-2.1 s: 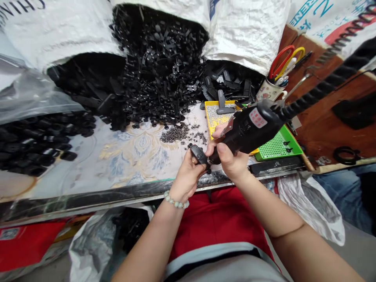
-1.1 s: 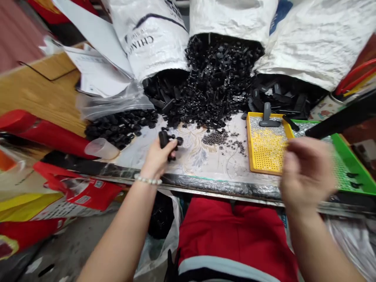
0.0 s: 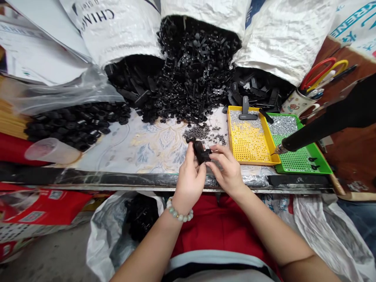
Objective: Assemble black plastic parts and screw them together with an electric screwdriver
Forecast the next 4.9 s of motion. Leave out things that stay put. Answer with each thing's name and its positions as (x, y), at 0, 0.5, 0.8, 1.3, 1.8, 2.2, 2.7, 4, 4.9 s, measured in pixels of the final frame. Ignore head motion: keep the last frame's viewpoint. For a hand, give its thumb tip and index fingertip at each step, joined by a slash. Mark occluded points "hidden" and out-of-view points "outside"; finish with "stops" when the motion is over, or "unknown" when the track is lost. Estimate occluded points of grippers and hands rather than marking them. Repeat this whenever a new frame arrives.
black electric screwdriver: (336, 114) (336, 114) (336, 114) (369, 102) (374, 104) outside outside (338, 126) (350, 134)
black plastic clip assembly: (199, 152) (201, 153) (207, 154) (226, 160) (226, 162) (225, 161) (226, 162) (224, 162) (218, 165)
small black plastic cap: (207, 154) (209, 158) (211, 159) (227, 164) (227, 164) (226, 163) (227, 163) hidden hidden
left hand: (206, 163)/(192, 141) (211, 168)/(196, 142) (218, 164)/(207, 146) (236, 167)/(228, 155) (236, 166)/(226, 154) (235, 167)/(225, 156) (236, 166)/(226, 156) (235, 167)/(224, 153) (212, 169)/(215, 159)
right hand: (211, 163)/(208, 158) (207, 165)/(208, 155) (259, 134)/(261, 118) (344, 101)/(326, 106) (337, 103)/(316, 107) (356, 107)/(339, 113) outside/(365, 132) (274, 137)/(261, 131) (305, 136)/(282, 127)

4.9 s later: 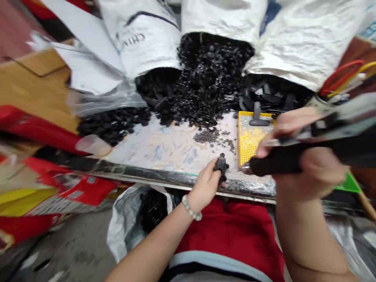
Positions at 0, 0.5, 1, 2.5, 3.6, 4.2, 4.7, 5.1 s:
black electric screwdriver: (323, 143) (332, 129) (336, 121) stops
left hand: (215, 172)/(220, 162) (130, 183)/(129, 178) (161, 103)/(157, 104) (193, 147)/(196, 142) (191, 161)/(191, 156) (199, 166)/(198, 156) (200, 167)/(198, 157) (195, 160)/(190, 151)

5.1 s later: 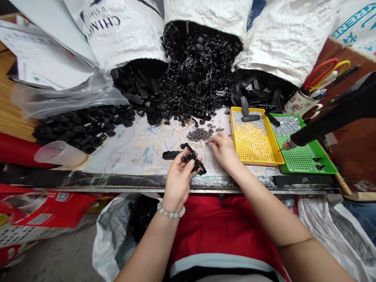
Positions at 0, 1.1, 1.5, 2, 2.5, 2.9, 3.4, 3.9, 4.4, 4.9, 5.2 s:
black plastic linkage with knobbed arms: (193, 158) (191, 159) (191, 158) (199, 161) (200, 159) (200, 159) (199, 152) (194, 154) stops
left hand: (196, 159)/(189, 151) (192, 161)/(186, 153) (193, 159)/(188, 151) (193, 157)/(190, 147) (144, 163)/(141, 157) (156, 162)/(156, 156) (193, 159)/(188, 158) (195, 155)/(190, 150) (197, 157)/(191, 150) stops
right hand: (213, 141)/(208, 143) (205, 156)/(202, 156) (219, 151)/(212, 146) (219, 151)/(213, 149) (218, 154)/(212, 153) (215, 152)/(212, 149) (206, 161)/(209, 164) (213, 154)/(212, 155) (217, 155)/(212, 154) (219, 148)/(214, 147) (213, 152)/(211, 153)

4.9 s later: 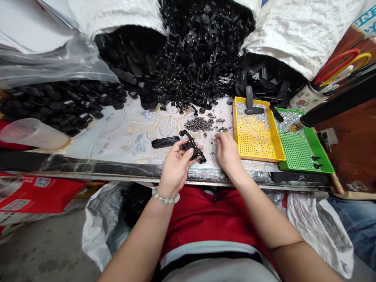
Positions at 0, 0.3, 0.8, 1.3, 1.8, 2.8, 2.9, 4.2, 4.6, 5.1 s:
oblong black plastic housing: (165, 142) (165, 142) (165, 142) (165, 142) (165, 142) (166, 141) (168, 144) (180, 154) (187, 157) (189, 157)
black plastic linkage with knobbed arms: (193, 146) (193, 146) (193, 146) (188, 145) (198, 150) (215, 139) (213, 139) (194, 153) stops
left hand: (195, 149)/(189, 141) (195, 150)/(189, 140) (196, 150)/(189, 141) (192, 149)/(185, 140) (196, 150)/(192, 137) (166, 149)/(162, 139) (165, 150)/(162, 142) (178, 152)/(173, 136) (187, 159)/(185, 144) (189, 159)/(186, 144)
right hand: (219, 140)/(213, 139) (212, 144)/(210, 145) (205, 152)/(202, 154) (203, 155)/(198, 155) (199, 154)/(201, 156) (207, 146)/(206, 138) (205, 144)/(204, 138) (188, 156)/(192, 153) (188, 155)/(194, 154) (190, 155)/(195, 154)

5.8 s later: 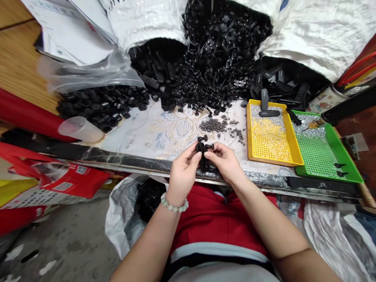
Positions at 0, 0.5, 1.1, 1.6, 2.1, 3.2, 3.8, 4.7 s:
oblong black plastic housing: (201, 154) (199, 150) (189, 147) (190, 150) (197, 153) (196, 152) (187, 153) hidden
black plastic linkage with knobbed arms: (206, 153) (203, 153) (190, 148) (190, 151) (196, 153) (198, 150) (189, 149) hidden
flat black plastic cover: (269, 113) (269, 113) (269, 113) (268, 113) (267, 113) (225, 134) (192, 154) hidden
left hand: (202, 155)/(199, 141) (206, 156)/(199, 139) (195, 148)/(191, 141) (195, 147)/(191, 142) (201, 149)/(197, 144) (181, 145)/(195, 141) (190, 150)/(187, 144) unknown
right hand: (203, 154)/(210, 154) (202, 152)/(210, 155) (211, 147)/(212, 144) (263, 111)/(259, 110) (275, 118)/(273, 115) (232, 144)/(237, 138) (197, 164)/(200, 161) (210, 152)/(207, 144)

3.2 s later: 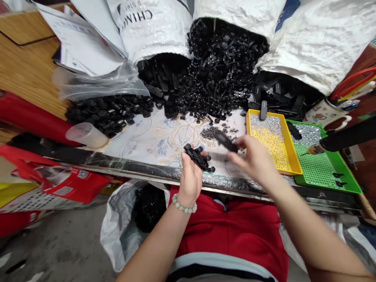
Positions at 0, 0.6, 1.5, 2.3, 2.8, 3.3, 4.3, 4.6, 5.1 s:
black electric screwdriver: (351, 136) (351, 136) (351, 136) (351, 136) (351, 136) (351, 136) (313, 109) (337, 108) (317, 104)
oblong black plastic housing: (197, 159) (189, 159) hidden (194, 157) (197, 159) (217, 165) (237, 167) stops
black plastic linkage with knobbed arms: (199, 157) (190, 156) hidden (196, 154) (198, 156) (219, 164) (238, 166) stops
flat black plastic cover: (226, 142) (192, 162) hidden (192, 158) (196, 161) (222, 166) (246, 167) (244, 168) (242, 169)
left hand: (183, 152)/(196, 148) (191, 156)/(189, 151) unknown
right hand: (233, 151)/(237, 146) (198, 170)/(201, 167) (211, 159)/(208, 152) (212, 171)/(212, 160) (209, 170)/(211, 168) (375, 133)/outside (291, 110)/(285, 112) (312, 106)/(302, 109) (276, 122)/(260, 126)

